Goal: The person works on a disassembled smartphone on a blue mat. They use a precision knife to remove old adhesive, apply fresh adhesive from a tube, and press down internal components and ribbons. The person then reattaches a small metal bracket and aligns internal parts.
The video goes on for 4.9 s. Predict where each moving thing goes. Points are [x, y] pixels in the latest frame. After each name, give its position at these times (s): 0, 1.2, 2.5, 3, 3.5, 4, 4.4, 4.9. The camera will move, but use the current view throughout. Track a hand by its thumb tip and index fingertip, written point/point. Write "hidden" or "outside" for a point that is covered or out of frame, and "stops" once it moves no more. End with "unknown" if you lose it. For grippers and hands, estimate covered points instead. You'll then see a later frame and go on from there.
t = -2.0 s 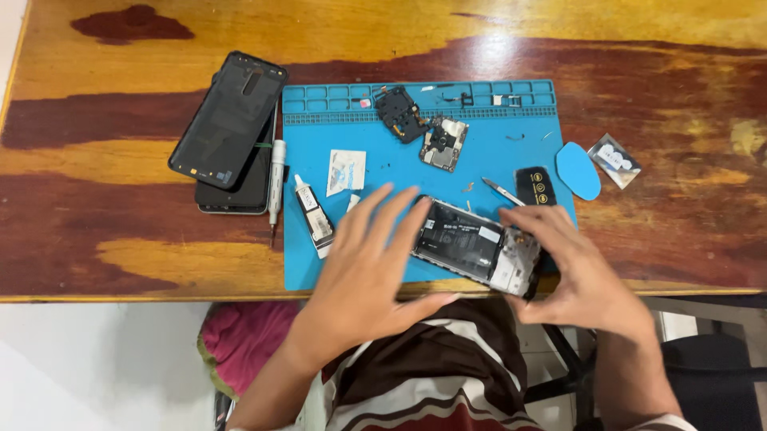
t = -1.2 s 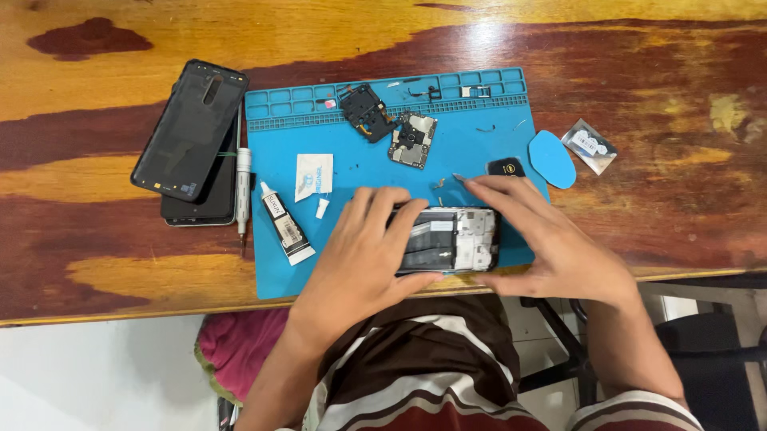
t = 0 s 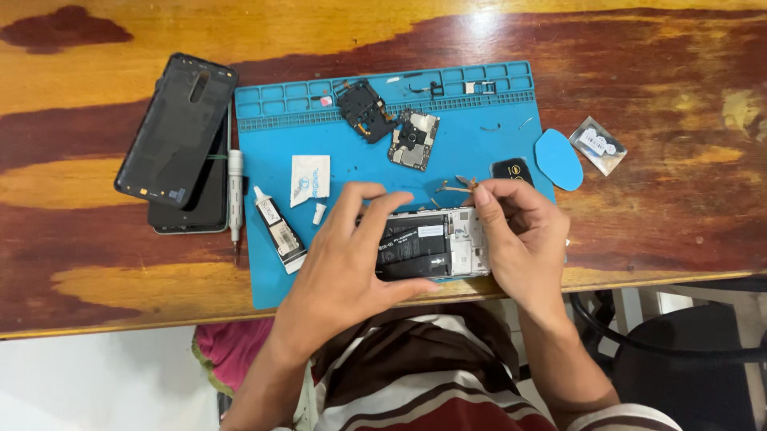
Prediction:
disassembled smartphone body: [419, 244] [374, 236] [361, 251] [362, 233] [367, 239] [376, 242] [373, 260] [364, 269]
small orange flex ribbon cable: [461, 189] [453, 223] [429, 278] [439, 234] [452, 210] [472, 242] [482, 290] [434, 240]
left hand: [436, 290]/[405, 198] [397, 228]/[358, 189] [353, 257]/[370, 213] [351, 253]/[369, 192] [383, 255]/[375, 196] [348, 256]/[384, 209] [324, 259]/[371, 230] [314, 260]/[359, 241]
right hand: [480, 194]/[473, 192] [473, 225]/[467, 218] [438, 259]/[442, 247] [447, 233]/[444, 225] [469, 207]/[464, 204] [488, 226]/[488, 219] [490, 260]/[489, 247] [447, 229]/[447, 226]

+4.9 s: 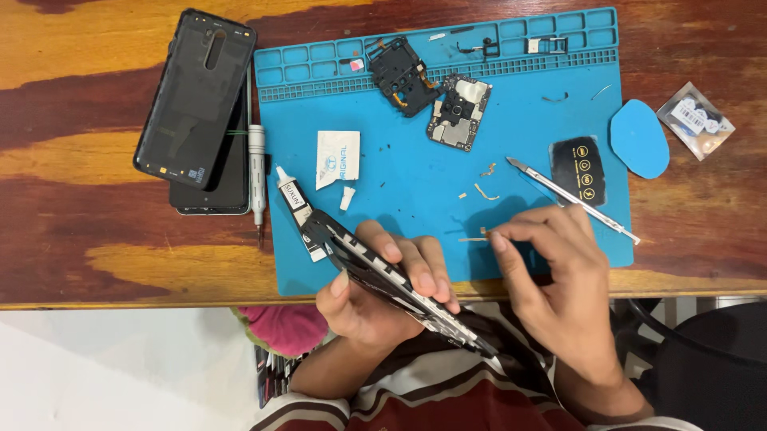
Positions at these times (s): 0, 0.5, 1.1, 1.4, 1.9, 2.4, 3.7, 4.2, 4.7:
disassembled smartphone body: [395, 290] [393, 284] [396, 296] [404, 293] [411, 284] [413, 278] [418, 270] [420, 262] [423, 264]
left hand: [337, 276]/[390, 256] [355, 281]/[383, 256] [398, 309]/[406, 282] [418, 296]/[417, 275] [429, 278]/[423, 267] [438, 269]/[428, 261] [442, 257]/[419, 246] [446, 249]/[435, 236] [449, 252]/[431, 239]
right hand: [497, 237]/[497, 232] [512, 235]/[514, 213] [474, 329]/[480, 304] [489, 332]/[488, 310] [504, 322]/[498, 305] [516, 311]/[514, 290] [513, 303]/[518, 274] [534, 311]/[530, 277] [521, 299]/[524, 270]

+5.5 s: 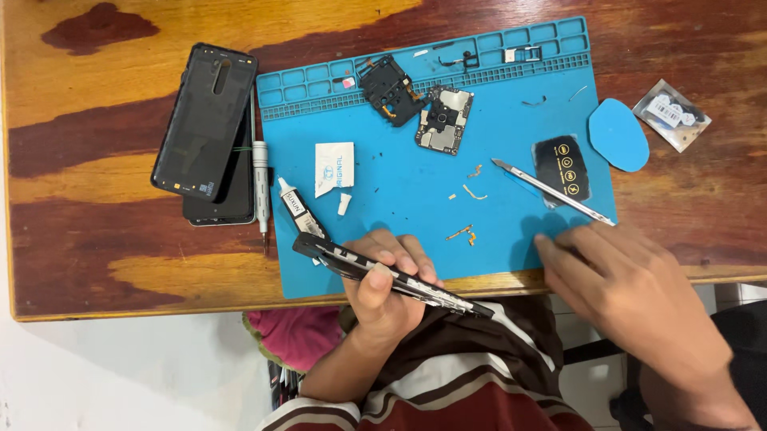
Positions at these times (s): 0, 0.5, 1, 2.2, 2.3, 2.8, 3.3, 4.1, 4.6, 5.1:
disassembled smartphone body: [391, 278] [392, 273] [374, 278] outside [189, 422] [239, 371] [294, 321] [289, 314] stops
adhesive tube: [302, 217] [302, 217] [302, 217] [277, 240] [275, 240] [368, 245] [453, 284] [432, 281] stops
left hand: [380, 273]/[387, 261] [395, 268]/[397, 257] [356, 273]/[364, 257] outside/[217, 425] outside/[193, 405] [220, 382]/[229, 354] [282, 326]/[288, 304] [277, 319]/[283, 298] stops
right hand: [554, 266]/[550, 246] [479, 320]/[464, 290] [625, 183]/[620, 157] [266, 306]/[247, 266] [256, 303]/[244, 266] [346, 281]/[356, 273] [466, 297]/[477, 273] [440, 284]/[452, 266] [440, 285]/[449, 272] [435, 283]/[446, 272]

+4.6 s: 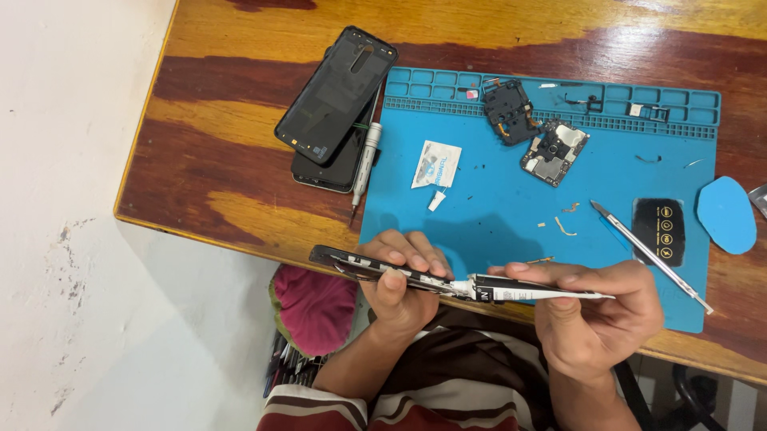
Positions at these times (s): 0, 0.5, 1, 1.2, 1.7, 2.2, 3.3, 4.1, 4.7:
adhesive tube: [527, 291] [525, 289] [528, 289] [528, 289] [531, 289] [532, 289] [537, 291] [543, 291] [521, 286]
left hand: [395, 278]/[400, 260] [394, 274]/[399, 259] [393, 275]/[398, 258] [392, 274]/[399, 257] [390, 273]/[397, 256] [389, 269]/[396, 255] [383, 268]/[391, 255] [378, 268]/[387, 252] [389, 274]/[396, 257]
right hand: [566, 290]/[570, 283] [562, 287]/[568, 281] [566, 288]/[571, 279] [566, 288]/[572, 277] [566, 287]/[574, 281] [568, 285]/[581, 278] [574, 285]/[587, 286] [578, 285]/[589, 286] [555, 281]/[569, 275]

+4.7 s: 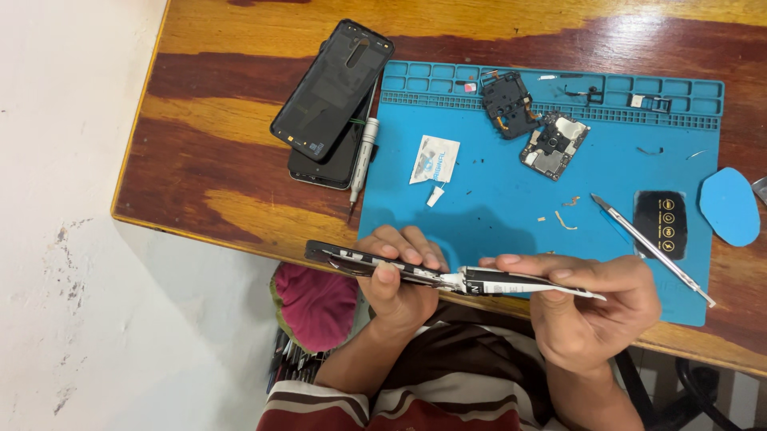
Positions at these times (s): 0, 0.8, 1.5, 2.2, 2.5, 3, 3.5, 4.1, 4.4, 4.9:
disassembled smartphone body: [401, 271] [397, 269] [395, 265] [400, 266] [403, 268] [445, 257] [459, 247] [455, 243] [452, 238] [437, 250]
small orange flex ribbon cable: [543, 254] [543, 254] [543, 254] [543, 254] [544, 249] [530, 236] [512, 244] [508, 229] [506, 221] [499, 245]
adhesive tube: [519, 283] [562, 289] [681, 224] [673, 220] stops
left hand: [386, 271]/[393, 254] [378, 268]/[387, 251] [380, 265]/[389, 248] [387, 265]/[394, 249] [390, 269]/[396, 250] [480, 258]/[476, 232] [500, 255]/[496, 235] [487, 243]/[474, 221] [471, 236]/[463, 216] [469, 255]/[435, 222]
right hand: [554, 277]/[568, 270] [602, 288]/[617, 281] [692, 235]/[715, 228] [565, 270]/[573, 257] [565, 270]/[571, 256] [558, 243]/[562, 239] [533, 250]/[540, 241] [518, 257]/[522, 230] [543, 233]/[547, 225] [533, 258]/[557, 248]

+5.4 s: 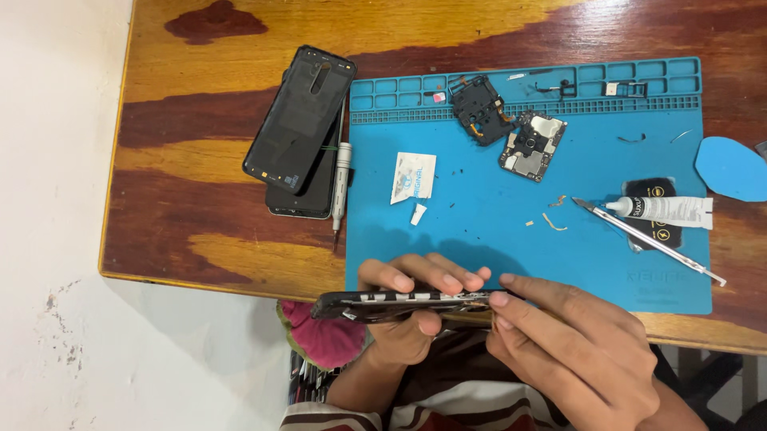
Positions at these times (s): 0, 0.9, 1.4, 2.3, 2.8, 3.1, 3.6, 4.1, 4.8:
disassembled smartphone body: [413, 306] [410, 292] [409, 290] [406, 290] [407, 290] [406, 290] [407, 289] [405, 285] [402, 279]
small orange flex ribbon cable: [475, 302] hidden hidden hidden [474, 281] [474, 280] [471, 282] [462, 276] [461, 281]
left hand: [430, 326]/[412, 281] [435, 296]/[418, 261] [434, 294]/[417, 260] [431, 293]/[414, 261] [432, 292]/[415, 261] [431, 293]/[414, 262] [430, 292]/[413, 263] [427, 289]/[411, 257] [424, 284]/[410, 253]
right hand: [479, 307]/[504, 307] [481, 299]/[504, 294] [479, 298]/[498, 289] [477, 295]/[492, 284] [478, 302]/[493, 279] [484, 299]/[496, 279] [485, 286]/[494, 268] [473, 290]/[483, 268] [479, 289]/[485, 269]

